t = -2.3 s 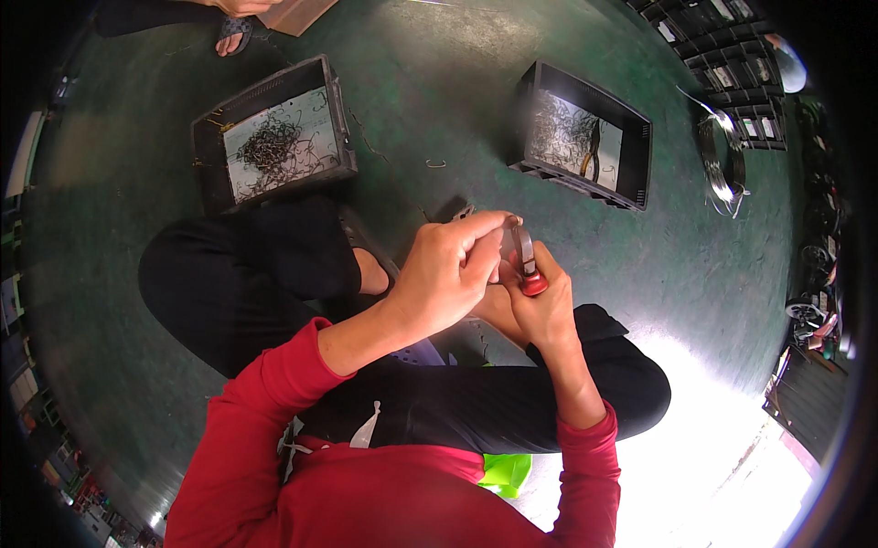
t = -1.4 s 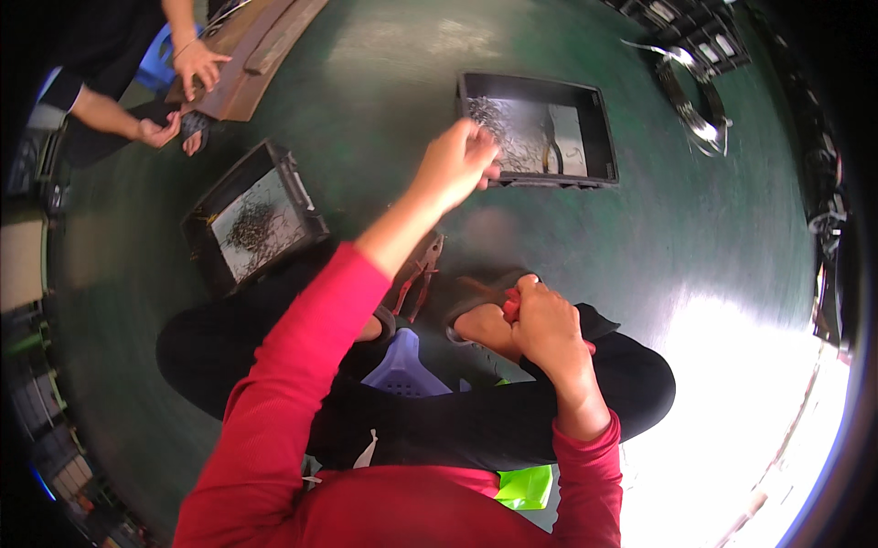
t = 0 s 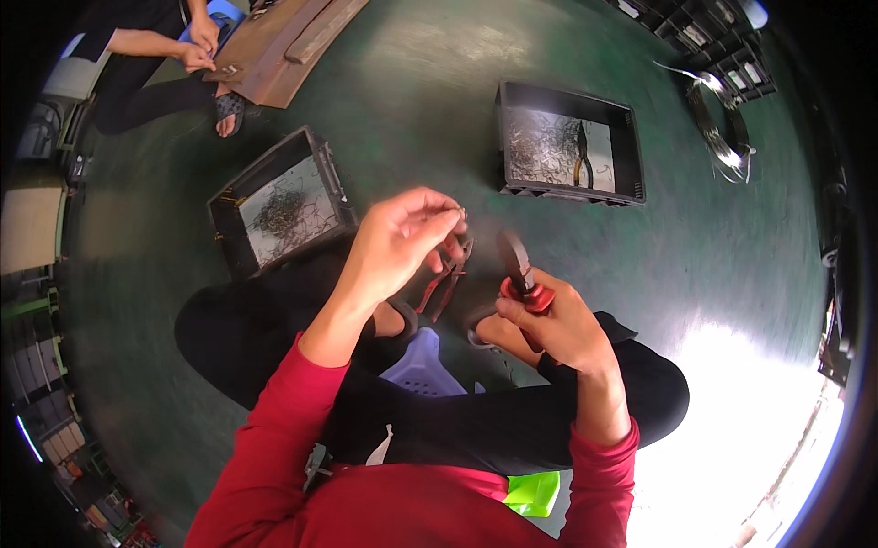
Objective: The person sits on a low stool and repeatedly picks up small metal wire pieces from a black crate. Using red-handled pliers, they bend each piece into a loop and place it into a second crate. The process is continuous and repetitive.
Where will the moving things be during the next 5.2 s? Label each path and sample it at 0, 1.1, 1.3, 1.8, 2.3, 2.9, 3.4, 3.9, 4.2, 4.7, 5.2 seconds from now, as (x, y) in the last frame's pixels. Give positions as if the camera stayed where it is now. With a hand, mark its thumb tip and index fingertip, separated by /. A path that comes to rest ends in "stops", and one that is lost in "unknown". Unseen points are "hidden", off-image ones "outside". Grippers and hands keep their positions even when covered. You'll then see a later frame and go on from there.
red-handled cutting pliers with dark jaws: (524, 282) (499, 290) (510, 291) (514, 288) (514, 286) (511, 278) (479, 304) (466, 314) (468, 315) (496, 279) (470, 292)
small metal wire hook: (462, 215) (452, 242) (460, 247) (462, 253) (464, 254) (463, 249) (425, 206) (431, 227) (434, 233) (409, 205) (425, 215)
left hand: (455, 215)/(460, 215) (437, 248)/(460, 244) (439, 260)/(466, 246) (442, 268)/(470, 245) (444, 270)/(467, 247) (448, 265)/(468, 246) (425, 223)/(428, 220) (426, 237)/(429, 227) (428, 236)/(430, 226) (403, 209)/(411, 204) (417, 219)/(419, 215)
right hand: (501, 308)/(508, 303) (470, 310)/(491, 306) (477, 304)/(499, 302) (481, 300)/(500, 289) (483, 290)/(502, 279) (486, 275)/(505, 272) (454, 325)/(449, 322) (449, 326)/(431, 335) (447, 328)/(429, 332) (483, 320)/(483, 283) (461, 337)/(445, 300)

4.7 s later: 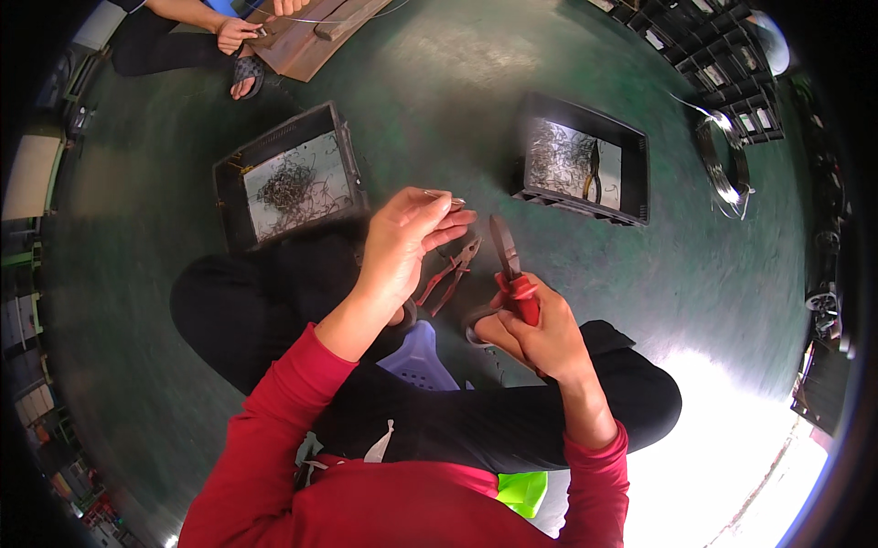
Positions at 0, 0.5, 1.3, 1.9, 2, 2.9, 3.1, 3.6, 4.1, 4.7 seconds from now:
red-handled cutting pliers with dark jaws: (516, 282) (493, 291) (515, 291) (527, 294) (525, 295) (531, 282) (566, 276) (657, 276) (710, 314) (722, 291)
small metal wire hook: (446, 197) (462, 209) (470, 229) (489, 242) (489, 243) (481, 221) (492, 214) hidden hidden hidden
left hand: (441, 200)/(447, 197) (454, 213)/(456, 209) (455, 238)/(480, 225) (471, 256)/(492, 246) (473, 253)/(496, 241) (465, 236)/(477, 193) (473, 226)/(487, 217) (547, 102)/(537, 77) (276, 190)/(267, 172) (265, 194)/(263, 186)
right hand: (500, 320)/(502, 284) (482, 335)/(465, 297) (495, 316)/(500, 297) (506, 297)/(509, 289) (507, 294)/(510, 285) (511, 301)/(511, 283) (544, 288)/(542, 271) (639, 276)/(633, 253) (706, 307)/(701, 283) (717, 281)/(708, 265)

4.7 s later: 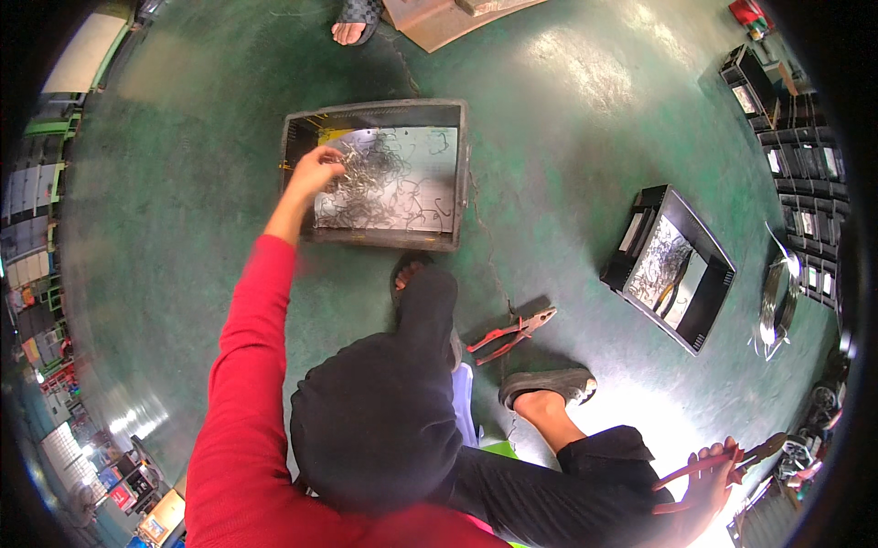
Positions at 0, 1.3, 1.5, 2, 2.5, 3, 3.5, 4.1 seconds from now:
red-handled cutting pliers with dark jaws: (727, 469) (700, 509) (701, 511) (702, 515) (719, 448) hidden hidden hidden
tangled bunch of metal wire pieces: (362, 167) (450, 117) (548, 187) (561, 227) stops
black crate with yellow ties: (376, 174) (376, 174) (376, 174) (391, 169) (328, 144) stops
left hand: (342, 169)/(341, 157) (408, 74)/(438, 57) (549, 169)/(552, 154) (487, 241)/(494, 210) (397, 209)/(405, 189) (304, 239)/(347, 324) (217, 212)/(255, 266) (411, 284)/(432, 248)
right hand: (729, 461)/(730, 441) (700, 511)/(709, 480) (700, 513)/(706, 484) (699, 519)/(702, 486) (721, 442)/(722, 426) (582, 388)/(590, 388) (562, 425)/(573, 415) (581, 489)/(591, 488)

